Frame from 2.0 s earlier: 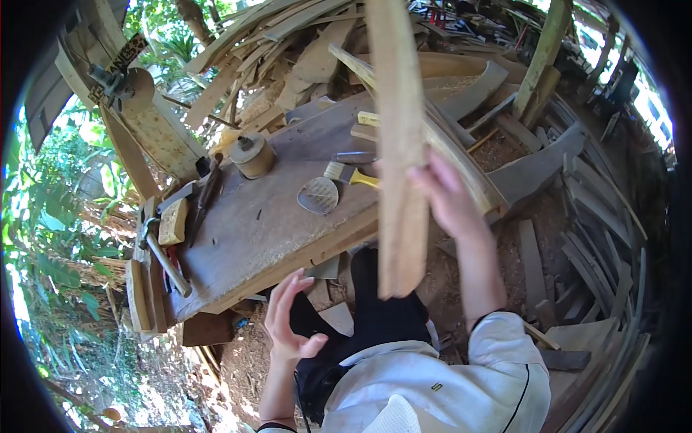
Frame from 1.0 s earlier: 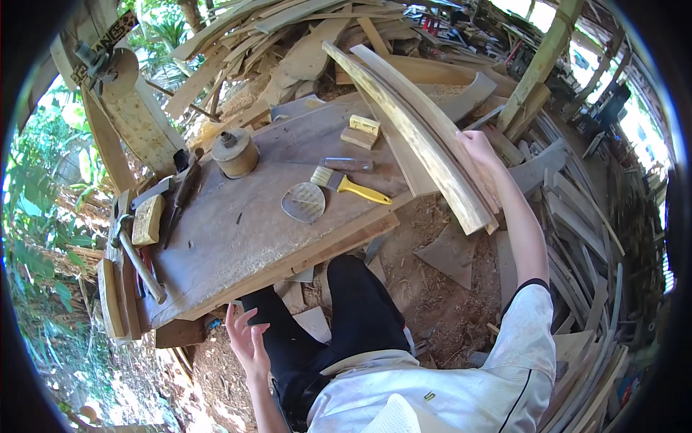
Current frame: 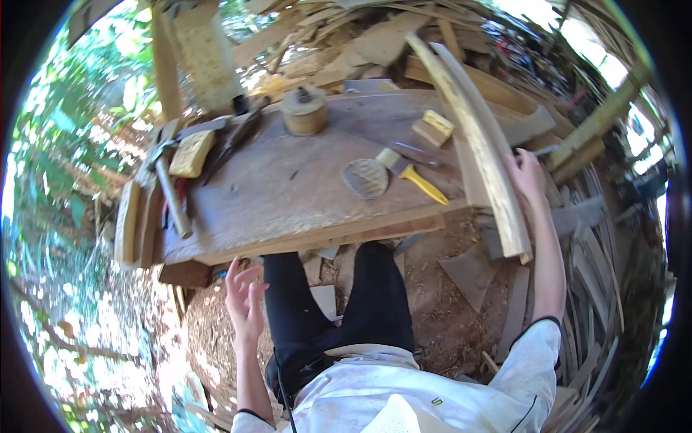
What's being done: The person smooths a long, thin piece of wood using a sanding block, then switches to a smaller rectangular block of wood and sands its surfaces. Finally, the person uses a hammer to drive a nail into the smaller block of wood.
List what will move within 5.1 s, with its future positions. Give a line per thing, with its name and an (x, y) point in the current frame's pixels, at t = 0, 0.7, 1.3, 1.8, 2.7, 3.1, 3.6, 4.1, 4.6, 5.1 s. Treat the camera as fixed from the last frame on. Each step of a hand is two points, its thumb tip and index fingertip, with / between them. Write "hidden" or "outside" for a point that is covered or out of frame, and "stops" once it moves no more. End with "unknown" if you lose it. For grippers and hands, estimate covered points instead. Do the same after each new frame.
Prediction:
small rectangular wood block: (192, 154) (192, 154) (195, 148) (198, 151) (291, 196) (295, 192) (296, 190) (291, 194) (304, 188) (300, 188)
round sandpaper disc: (365, 179) (365, 179) (365, 179) (365, 179) (322, 167) (282, 204) (282, 207) (308, 194) (298, 202) (280, 203)
left hand: (254, 282)/(234, 258) (197, 188)/(175, 179) (204, 158)/(177, 153) (204, 167)/(178, 151) (306, 222)/(243, 170) (301, 221)/(237, 171) (303, 221)/(236, 171) (303, 226)/(245, 168) (306, 234)/(255, 171) (306, 235)/(233, 175)
right hand: (510, 154)/(519, 149) (415, 249)/(411, 248) (399, 285)/(395, 282) (386, 282)/(383, 279) (334, 180)/(327, 164) (287, 212)/(281, 194) (296, 220)/(282, 199) (313, 213)/(302, 191) (302, 222)/(292, 201) (288, 219)/(279, 194)

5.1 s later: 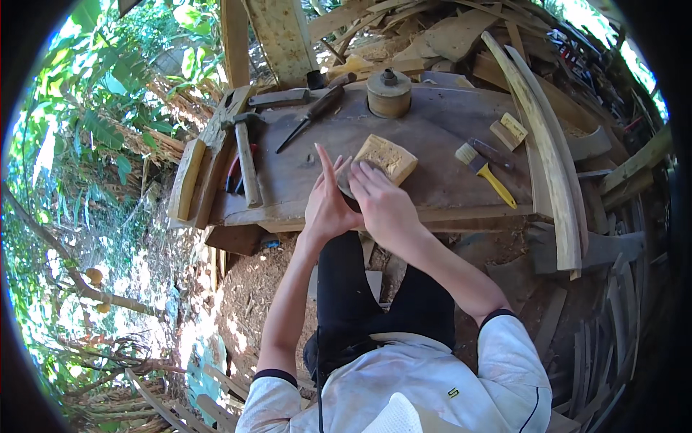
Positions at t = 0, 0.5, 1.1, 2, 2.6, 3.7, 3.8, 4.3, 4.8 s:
round sandpaper disc: (359, 180) (373, 154) (366, 167) (400, 153) (370, 163) (368, 189) (379, 175) (376, 170) (411, 154)
right hand: (363, 197)/(358, 171) (375, 173)/(373, 146) (380, 175)/(374, 148) (396, 181)/(392, 157) (371, 181)/(364, 158) (381, 199)/(373, 177) (387, 188)/(384, 166) (376, 187)/(368, 173) (392, 172)/(383, 159)

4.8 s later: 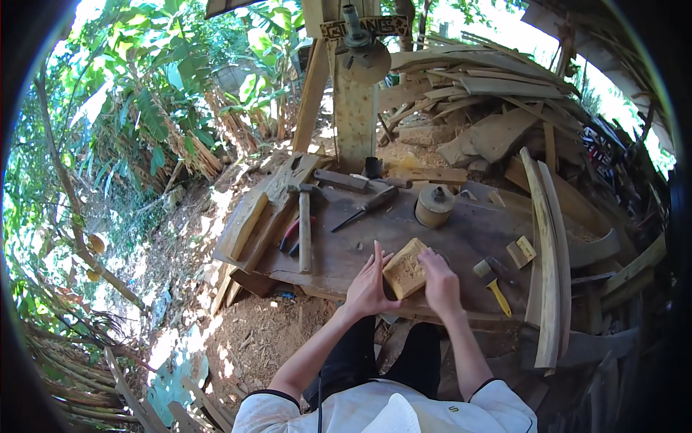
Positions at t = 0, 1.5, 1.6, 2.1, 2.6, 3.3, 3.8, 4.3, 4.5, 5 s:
small rectangular wood block: (409, 268) (403, 266) (402, 266) (407, 260) (406, 250) (406, 246) (408, 249) (408, 251) (409, 252) (399, 262)
round sandpaper disc: (437, 261) (408, 261) (422, 263) (428, 275) (423, 263) (428, 253) (425, 260) (426, 244) (427, 270) (412, 241)
left hand: (399, 302)/(371, 241) (395, 297)/(361, 237) (395, 296)/(360, 235) (423, 284)/(388, 223) (422, 280)/(407, 238) (426, 274)/(414, 237) (422, 271)/(412, 236) (421, 275)/(410, 237) (419, 278)/(406, 237) (423, 287)/(406, 243)
right hand: (419, 273)/(415, 261) (405, 270)/(400, 255) (413, 271)/(409, 257) (430, 277)/(426, 262) (407, 270)/(402, 250) (409, 264)/(408, 243) (404, 270)/(403, 246) (405, 265)/(404, 239) (406, 280)/(404, 253) (404, 258)/(404, 234)

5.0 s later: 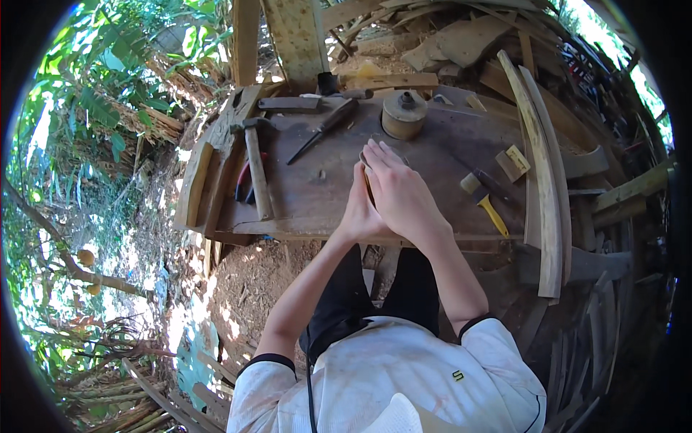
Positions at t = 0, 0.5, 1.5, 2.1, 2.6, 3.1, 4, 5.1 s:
small rectangular wood block: (370, 186) (362, 185) (392, 160) (399, 166) (407, 168) (414, 170) (402, 183) (396, 187)
round sandpaper disc: (381, 160) (386, 203) (413, 180) (424, 183) (419, 156) (444, 189) (430, 183) (421, 165)
left hand: (404, 212)/(375, 161) (389, 205)/(357, 162) (408, 195)/(388, 148) (412, 186)/(395, 144) (415, 184)/(400, 142) (422, 196)/(399, 143) (399, 226)/(370, 149) (399, 224)/(355, 146)
right hand: (374, 182)/(369, 153) (375, 214)/(373, 181) (392, 191)/(387, 163) (402, 195)/(401, 164) (398, 182)/(395, 151) (446, 199)/(445, 179) (415, 193)/(416, 174) (399, 184)/(396, 166)

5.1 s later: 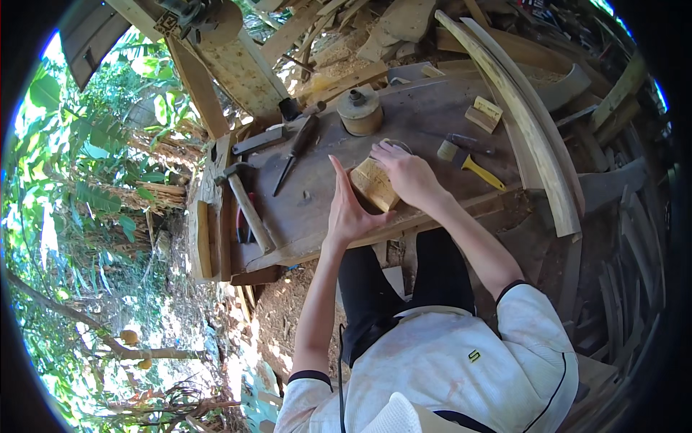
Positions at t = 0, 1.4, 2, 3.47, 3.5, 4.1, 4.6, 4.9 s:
small rectangular wood block: (377, 182) (383, 174) (389, 165) (373, 180) (380, 175) stops
round sandpaper disc: (394, 153) (383, 203) (369, 175) (378, 146) (367, 158) (375, 190) (382, 190) (381, 193)
right hand: (380, 178)/(372, 162) (385, 211)/(378, 198) (370, 200)/(359, 180) (368, 167)/(363, 159) (367, 170)/(360, 161) (385, 199)/(373, 181) (388, 200)/(378, 182) (389, 198)/(382, 182)

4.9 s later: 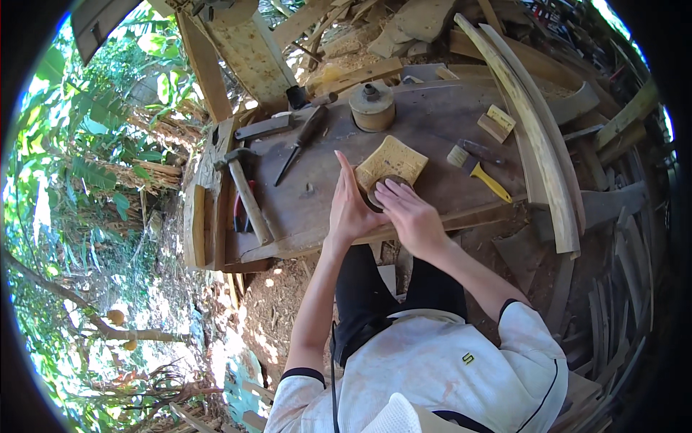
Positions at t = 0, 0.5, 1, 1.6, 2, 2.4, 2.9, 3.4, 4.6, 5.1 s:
small rectangular wood block: (390, 168) (391, 168) (389, 173) (394, 168) (373, 172) (366, 164) (357, 158) (379, 151) (379, 157) (371, 150)
round sandpaper disc: (389, 192) (385, 192) (394, 157) (384, 175) (446, 200) (451, 191) (448, 195) (365, 175) (384, 135) (347, 165)
left hand: (398, 212)/(332, 151) (397, 212)/(333, 151) (400, 213)/(330, 151) (401, 211)/(333, 149) (380, 201)/(309, 150) (377, 188)/(311, 128) (378, 175)/(340, 139) (383, 176)/(369, 147) (387, 174)/(373, 152) (383, 175)/(372, 158)
right hand: (397, 198)/(391, 180) (395, 202)/(389, 184) (392, 177)/(385, 158) (393, 187)/(386, 167) (455, 199)/(449, 195) (460, 193)/(451, 193) (457, 195)/(447, 195) (380, 191)/(362, 172) (376, 153)/(365, 143) (369, 167)/(356, 156)

